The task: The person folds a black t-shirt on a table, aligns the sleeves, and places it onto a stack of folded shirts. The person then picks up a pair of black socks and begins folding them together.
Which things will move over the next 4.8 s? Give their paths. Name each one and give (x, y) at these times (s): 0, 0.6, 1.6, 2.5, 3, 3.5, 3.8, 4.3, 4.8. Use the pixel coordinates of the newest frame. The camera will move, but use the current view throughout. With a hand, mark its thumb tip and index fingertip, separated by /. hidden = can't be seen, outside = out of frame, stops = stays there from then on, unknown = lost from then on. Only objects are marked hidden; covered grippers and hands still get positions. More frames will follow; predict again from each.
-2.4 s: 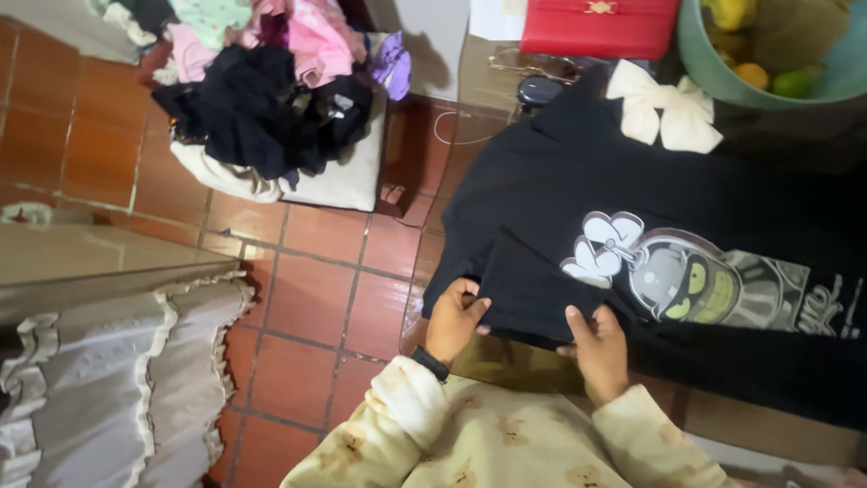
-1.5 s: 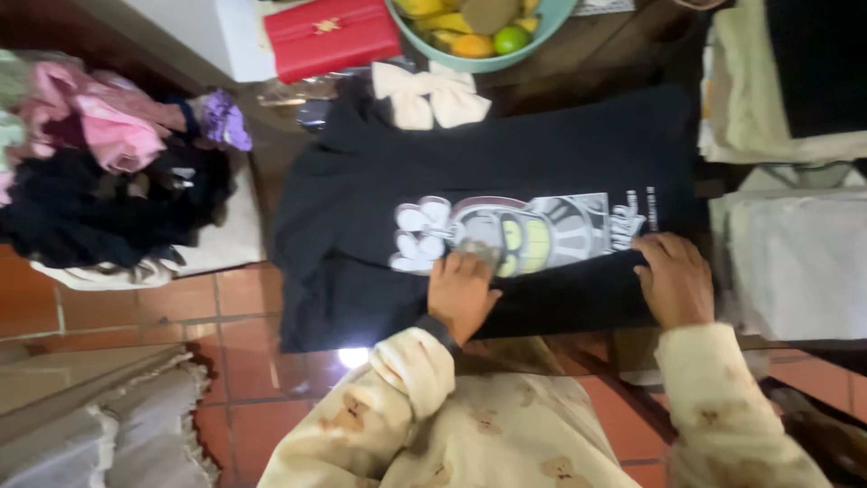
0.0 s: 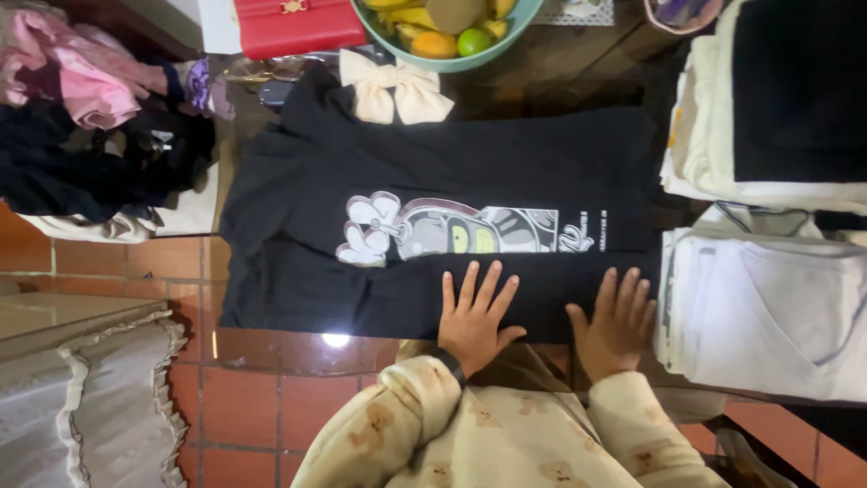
black graphic t-shirt: (440, 224) (420, 224) (401, 208) (413, 235) (443, 255) (452, 260) (468, 257) (471, 247) (460, 266)
left hand: (523, 328)/(514, 275) (295, 257)/(276, 231) (277, 237)/(265, 232) (248, 232)/(270, 215) (288, 235)/(274, 226) (311, 249)/(297, 252) (336, 259)/(325, 250) (419, 245)/(423, 223) (417, 244)/(420, 224)
right hand: (569, 307)/(613, 271) (428, 258)/(430, 230) (306, 160)/(300, 144) (324, 273)/(331, 275) (336, 332)/(331, 297) (408, 233)/(425, 202) (416, 245)/(419, 228) (519, 217)/(508, 200) (624, 169)/(612, 149)

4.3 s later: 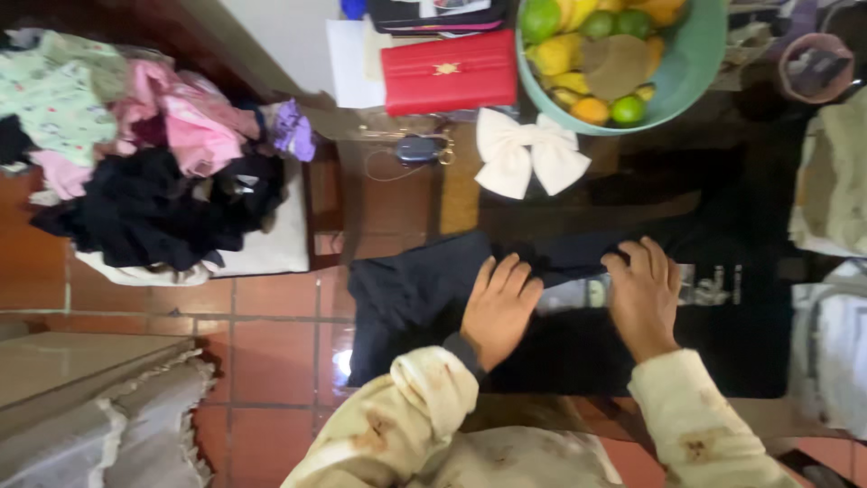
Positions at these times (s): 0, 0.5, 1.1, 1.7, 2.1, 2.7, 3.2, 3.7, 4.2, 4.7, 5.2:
black graphic t-shirt: (576, 309) (555, 324) (589, 325) (587, 338) (571, 341) (574, 336) (577, 336) (573, 339) (582, 341) (576, 341) (569, 338)
left hand: (529, 305)/(537, 284) (515, 300)/(517, 279) (504, 281)/(511, 274) (496, 326)/(510, 317) (488, 338)/(493, 327) (484, 355)/(492, 330) (430, 309)/(408, 304) (415, 338)/(411, 307) (412, 344)/(415, 307) (367, 277)/(361, 276) (360, 284)/(350, 281)
right hand: (618, 279)/(607, 262) (724, 239)/(714, 219) (825, 252)/(824, 233) (785, 386)/(778, 355) (752, 392)/(757, 356) (651, 333)/(679, 295) (471, 336)/(486, 319) (520, 331)/(519, 327) (509, 327)/(502, 305) (457, 344)/(436, 314) (455, 346)/(437, 311)

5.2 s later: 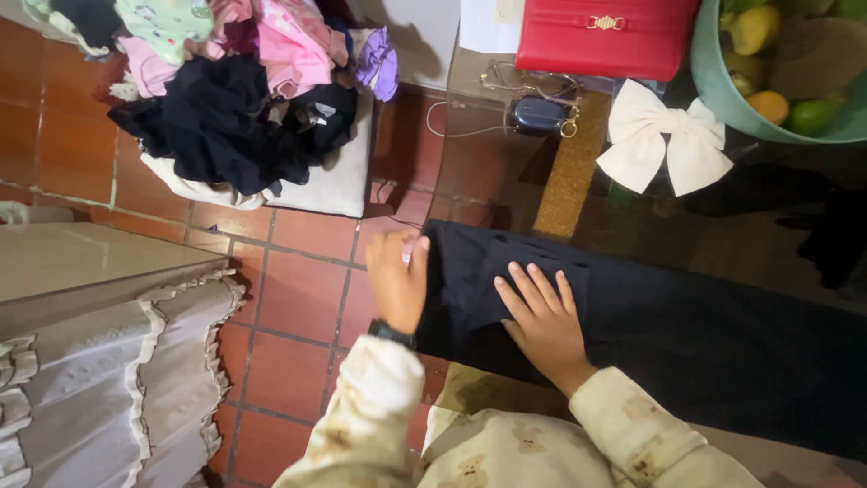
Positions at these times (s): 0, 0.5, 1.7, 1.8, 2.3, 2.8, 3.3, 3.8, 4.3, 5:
black graphic t-shirt: (650, 342) (640, 339) (649, 338) (645, 339) (643, 343) (696, 339) (721, 337) (729, 340) (669, 335) (638, 327)
left hand: (423, 239)/(412, 233) (475, 298)/(447, 265) (657, 376)/(664, 363) (665, 376)/(671, 363) (774, 425)/(810, 406) (865, 366)/outside outside outside (811, 440)/(852, 433) (795, 465)/(842, 403)
right hand: (508, 322)/(498, 283) (519, 321)/(506, 283) (701, 391)/(711, 376) (707, 401)/(720, 382) (798, 431)/(820, 409) (819, 400)/(845, 379) (816, 367)/outside (815, 370)/outside (848, 451)/(856, 423) (797, 462)/(818, 437)

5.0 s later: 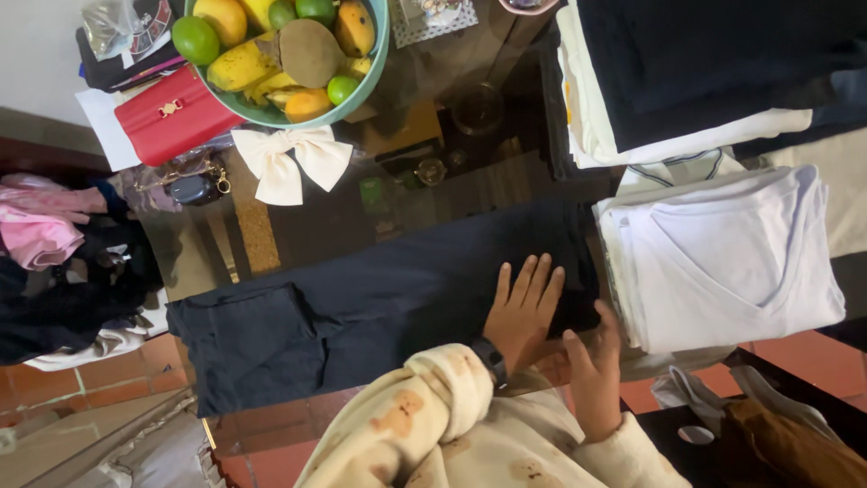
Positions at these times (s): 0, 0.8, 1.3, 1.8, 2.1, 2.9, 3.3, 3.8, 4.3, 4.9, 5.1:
black graphic t-shirt: (386, 301) (359, 322) (329, 330) (346, 325) (342, 323) (348, 322) (345, 322) (340, 323) (321, 333) (311, 334) (319, 331)
left hand: (565, 340)/(559, 272) (489, 301)/(488, 264) (413, 333)/(419, 308) (408, 315)/(387, 283) (380, 322)/(356, 294) (407, 318)/(393, 313) (400, 331)/(380, 315) (427, 313)/(398, 297) (380, 350)/(355, 303) (259, 378)/(214, 337) (264, 374)/(223, 333)
right hand: (568, 336)/(591, 302) (515, 318)/(510, 273) (441, 348)/(431, 320) (423, 330)/(428, 304) (438, 315)/(440, 305) (448, 318)/(442, 302) (444, 323)/(442, 304) (442, 328)/(435, 307) (462, 311)/(459, 289) (406, 315)/(419, 283) (407, 316)/(422, 286)

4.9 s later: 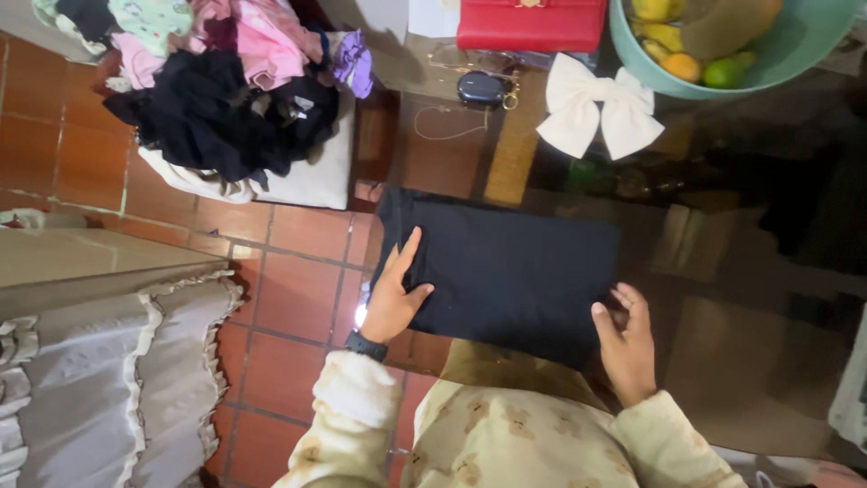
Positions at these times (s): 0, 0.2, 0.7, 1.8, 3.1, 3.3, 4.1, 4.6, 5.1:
black graphic t-shirt: (499, 275) (496, 274) (541, 297) (540, 292) (524, 293) (525, 297) (532, 318) (523, 329) (493, 306)
left hand: (431, 289)/(419, 228) (430, 287)/(418, 227) (492, 305)/(484, 253) (469, 281)/(444, 256) (529, 335)/(513, 286) (516, 344)/(498, 297) (569, 415)/(595, 371) (542, 440)/(545, 394) (427, 330)/(452, 310)
right hand: (596, 307)/(619, 283) (583, 306)/(608, 285) (652, 310)/(685, 286) (633, 316)/(672, 292) (543, 342)/(570, 302) (584, 354)/(619, 315) (660, 357)/(706, 304) (624, 331)/(614, 325) (530, 255)/(539, 253)

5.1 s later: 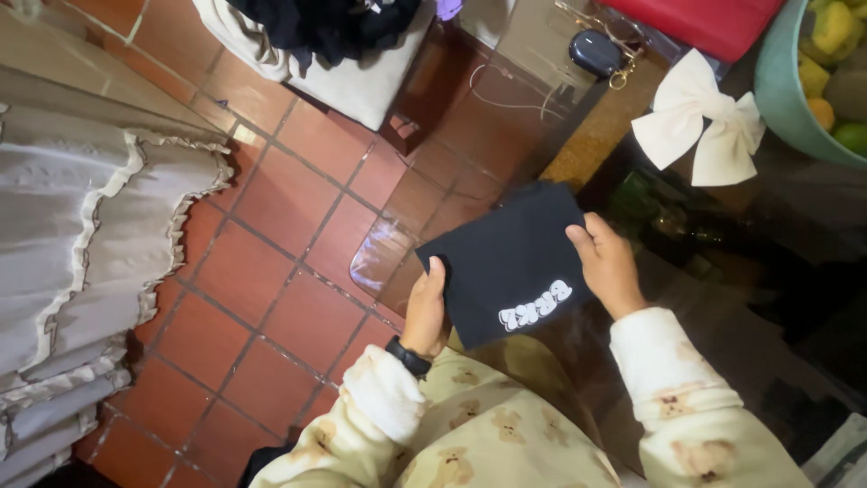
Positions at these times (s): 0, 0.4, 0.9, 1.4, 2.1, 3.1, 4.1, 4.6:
black graphic t-shirt: (508, 264) (499, 251) (494, 247) (505, 242) (510, 251) (560, 284) (563, 278) (549, 271)
left hand: (435, 259)/(464, 252) (479, 320)/(465, 268) (481, 310)/(451, 255) (523, 294)/(492, 225) (523, 315)/(529, 264) (496, 239)/(500, 209) (522, 279)/(527, 232) (495, 229)/(478, 235)
right hand: (567, 230)/(576, 232) (563, 216)/(575, 214) (555, 225)/(567, 202) (533, 211)/(568, 166) (538, 307)/(551, 289) (534, 336)/(530, 314) (638, 271)/(630, 256) (633, 239)/(644, 242)

